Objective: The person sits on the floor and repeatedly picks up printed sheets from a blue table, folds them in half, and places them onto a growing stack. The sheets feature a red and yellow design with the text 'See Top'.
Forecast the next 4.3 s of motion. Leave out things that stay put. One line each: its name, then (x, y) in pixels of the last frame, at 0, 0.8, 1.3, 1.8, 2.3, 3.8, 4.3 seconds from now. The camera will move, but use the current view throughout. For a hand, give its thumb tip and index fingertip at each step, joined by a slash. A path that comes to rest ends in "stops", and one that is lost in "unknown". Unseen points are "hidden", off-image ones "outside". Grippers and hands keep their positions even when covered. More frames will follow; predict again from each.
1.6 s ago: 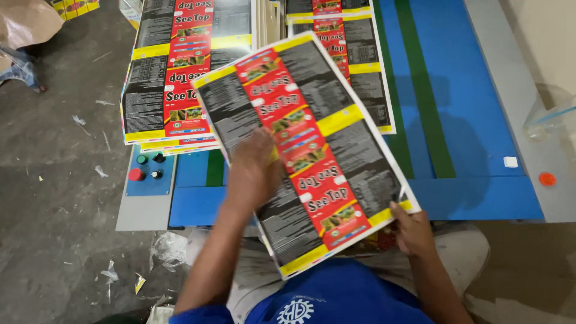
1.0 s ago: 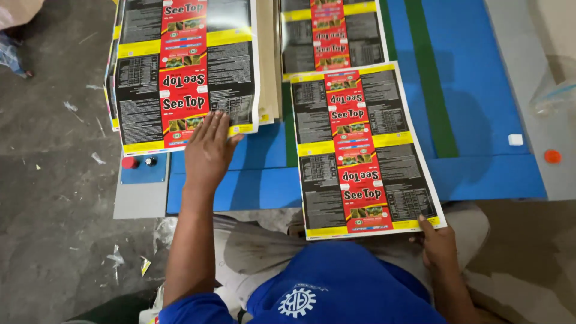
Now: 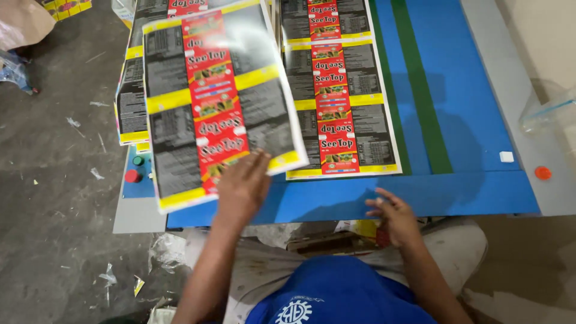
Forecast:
See Top printed sheet: (215, 95) (335, 147) (355, 156) (338, 128) (330, 33) stops
See Top printed sheet: (135, 72) (135, 72) (195, 65) (209, 82) (239, 108) (341, 143) (329, 33)
See Top printed sheet: hidden hidden hidden (138, 78) (138, 78) (210, 77) (225, 99)
left hand: (267, 175)/(266, 155) (241, 127)/(215, 102) (228, 141)/(223, 128) (254, 156)/(249, 145) (306, 198)/(311, 180) (253, 161)/(248, 148) (284, 184)/(282, 170)
right hand: (378, 201)/(376, 191) (413, 211)/(412, 206) (421, 229)/(420, 225) (391, 184)/(390, 185) (351, 205)/(345, 187) (396, 210)/(399, 209) (375, 203)/(373, 192)

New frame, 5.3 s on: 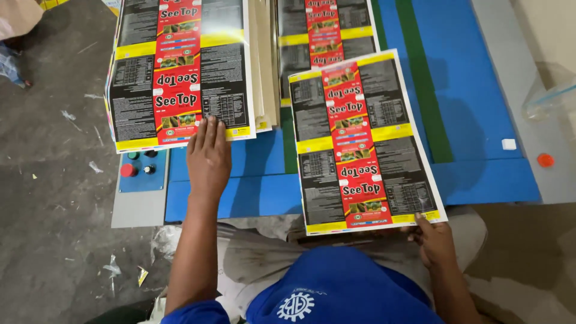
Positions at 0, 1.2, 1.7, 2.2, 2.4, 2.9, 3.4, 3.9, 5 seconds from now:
See Top printed sheet: (354, 142) (320, 30) (320, 30) (320, 30) (320, 30) (320, 30) (320, 30) hidden hidden
See Top printed sheet: (178, 50) (213, 104) (274, 142) (345, 138) (350, 148) (334, 138) (334, 55) stops
See Top printed sheet: hidden (173, 47) (173, 47) (173, 47) (180, 58) (199, 78) (213, 99) (274, 131) (339, 142)
See Top printed sheet: hidden hidden hidden hidden hidden (121, 83) (121, 83) (121, 83) (197, 77)
left hand: (227, 141)/(220, 123) (281, 181)/(278, 165) (302, 182)/(296, 159) (236, 140)/(214, 115) (225, 141)/(220, 126) (250, 159)/(246, 144) (279, 181)/(277, 163) (303, 181)/(293, 157) (249, 156)/(244, 144)
right hand: (418, 215)/(414, 211) (379, 197)/(375, 187) (374, 193)/(371, 190) (417, 213)/(414, 209) (418, 220)/(415, 216) (394, 204)/(391, 203) (380, 195)/(379, 184) (370, 190)/(370, 181) (398, 210)/(394, 217)

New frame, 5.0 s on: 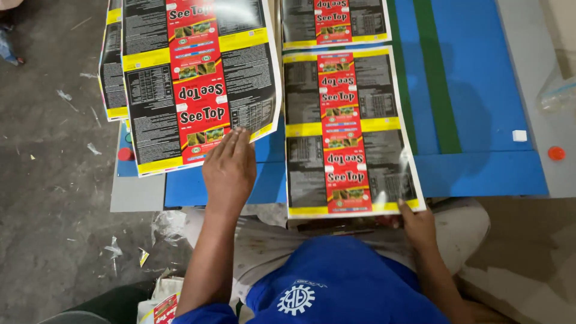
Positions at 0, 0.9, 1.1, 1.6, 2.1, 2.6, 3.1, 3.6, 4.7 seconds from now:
See Top printed sheet: (343, 131) (328, 14) (328, 14) (328, 14) (328, 14) (328, 14) hidden hidden hidden
See Top printed sheet: (195, 58) (255, 105) (277, 115) (356, 132) (342, 138) (337, 96) (323, 3) stops
See Top printed sheet: (112, 67) (112, 67) (112, 67) (169, 33) (193, 58) (195, 68) (237, 120) (343, 130) (331, 100)
See Top printed sheet: hidden hidden hidden hidden (106, 81) (106, 81) (106, 81) (106, 81) (186, 57)
left hand: (249, 143)/(245, 130) (335, 193)/(334, 169) (308, 171)/(303, 148) (237, 138)/(214, 112) (243, 140)/(240, 132) (252, 153)/(250, 142) (334, 201)/(339, 182) (235, 112)/(205, 84) (246, 140)/(241, 127)
right hand: (399, 201)/(395, 208) (348, 180)/(342, 175) (379, 185)/(373, 185) (422, 212)/(419, 205) (405, 214)/(399, 212) (394, 173)/(392, 165) (364, 178)/(357, 176) (432, 207)/(432, 196) (390, 163)/(388, 160)

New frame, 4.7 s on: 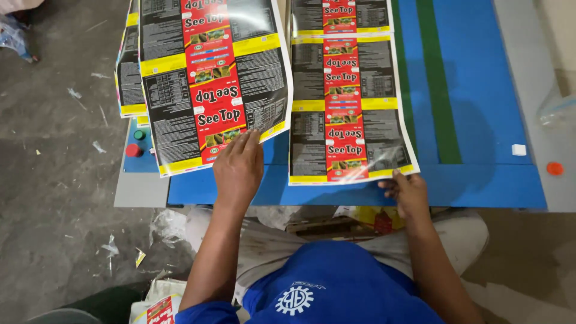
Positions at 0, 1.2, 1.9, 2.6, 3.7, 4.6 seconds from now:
See Top printed sheet: (344, 108) (340, 14) (340, 14) (340, 14) hidden hidden
See Top printed sheet: (211, 59) (358, 129) (349, 131) (349, 83) stops
See Top printed sheet: (129, 67) (129, 67) (207, 57) (260, 110) (360, 136) (344, 81)
See Top printed sheet: hidden hidden (131, 65) (131, 65) (191, 25) (220, 65)
left hand: (258, 143)/(254, 131) (251, 124)/(228, 94) (254, 147)/(251, 130) (329, 197)/(336, 173) (241, 119)/(221, 91) (279, 163)/(279, 147)
right hand: (396, 173)/(394, 170) (426, 215)/(423, 209) (402, 204)/(398, 204) (351, 196)/(347, 176) (420, 221)/(415, 216) (388, 187)/(388, 175)

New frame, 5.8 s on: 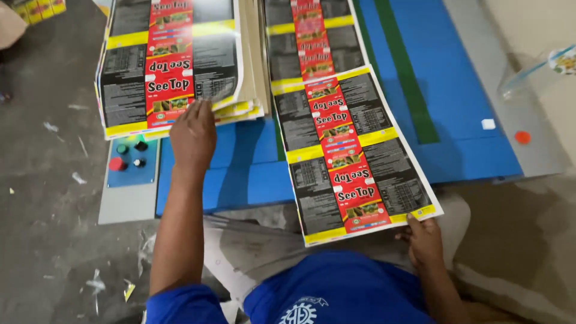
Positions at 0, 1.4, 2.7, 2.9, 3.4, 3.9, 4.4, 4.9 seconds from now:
See Top printed sheet: (341, 148) (305, 8) (305, 8) (305, 8) (305, 8) (305, 8) hidden hidden
See Top printed sheet: (171, 43) (238, 116) (323, 114) (318, 97) outside stops
See Top printed sheet: hidden (139, 19) (183, 50) (184, 58) (211, 89) (286, 125) (339, 130) (324, 116)
See Top printed sheet: hidden hidden (100, 59) (100, 59) (100, 59) (100, 59) (164, 31) (176, 42)
left hand: (210, 114)/(207, 102) (307, 194)/(308, 172) (226, 141)/(227, 133) (233, 146)/(231, 137) (286, 185)/(288, 162) (239, 133)/(231, 113) (204, 120)/(199, 107) (226, 137)/(223, 132)
right hand: (410, 217)/(407, 214) (320, 189)/(313, 181) (389, 197)/(384, 198) (378, 166)/(375, 165) (344, 181)/(340, 167) (385, 176)/(382, 172) (412, 204)/(409, 201) (382, 191)/(377, 194)

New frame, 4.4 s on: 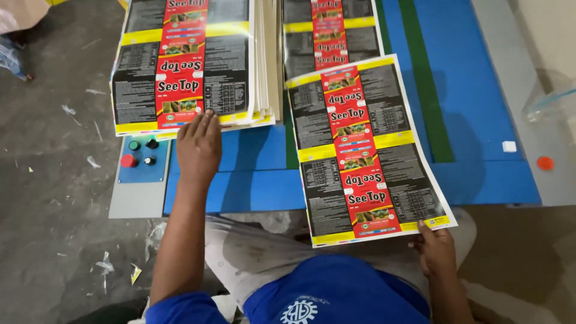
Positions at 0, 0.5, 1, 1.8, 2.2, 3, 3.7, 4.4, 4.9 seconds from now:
See Top printed sheet: (355, 148) (341, 134) (318, 16) (318, 16) (318, 16) (318, 16) (318, 16) (318, 16) hidden
See Top printed sheet: (184, 40) (197, 61) (194, 75) (310, 148) (351, 141) (327, 113) (259, 42) stops
See Top printed sheet: hidden (106, 66) (106, 66) (106, 66) (106, 66) (174, 64) (259, 122) (349, 152) (334, 131)
See Top printed sheet: hidden hidden hidden hidden hidden (62, 54) (62, 54) (129, 40) (161, 30)
left hand: (218, 127)/(214, 114) (240, 149)/(237, 144) (248, 167)/(247, 156) (247, 153)/(239, 137) (223, 122)/(212, 104) (229, 150)/(225, 142) (280, 171)/(277, 149) (220, 138)/(210, 115) (224, 139)/(221, 130)
right hand: (421, 222)/(418, 218) (391, 206)/(386, 208) (386, 174)/(380, 172) (399, 190)/(396, 183) (405, 184)/(398, 187) (395, 172)/(392, 172) (376, 182)/(375, 177) (418, 218)/(417, 220) (388, 203)/(387, 205)

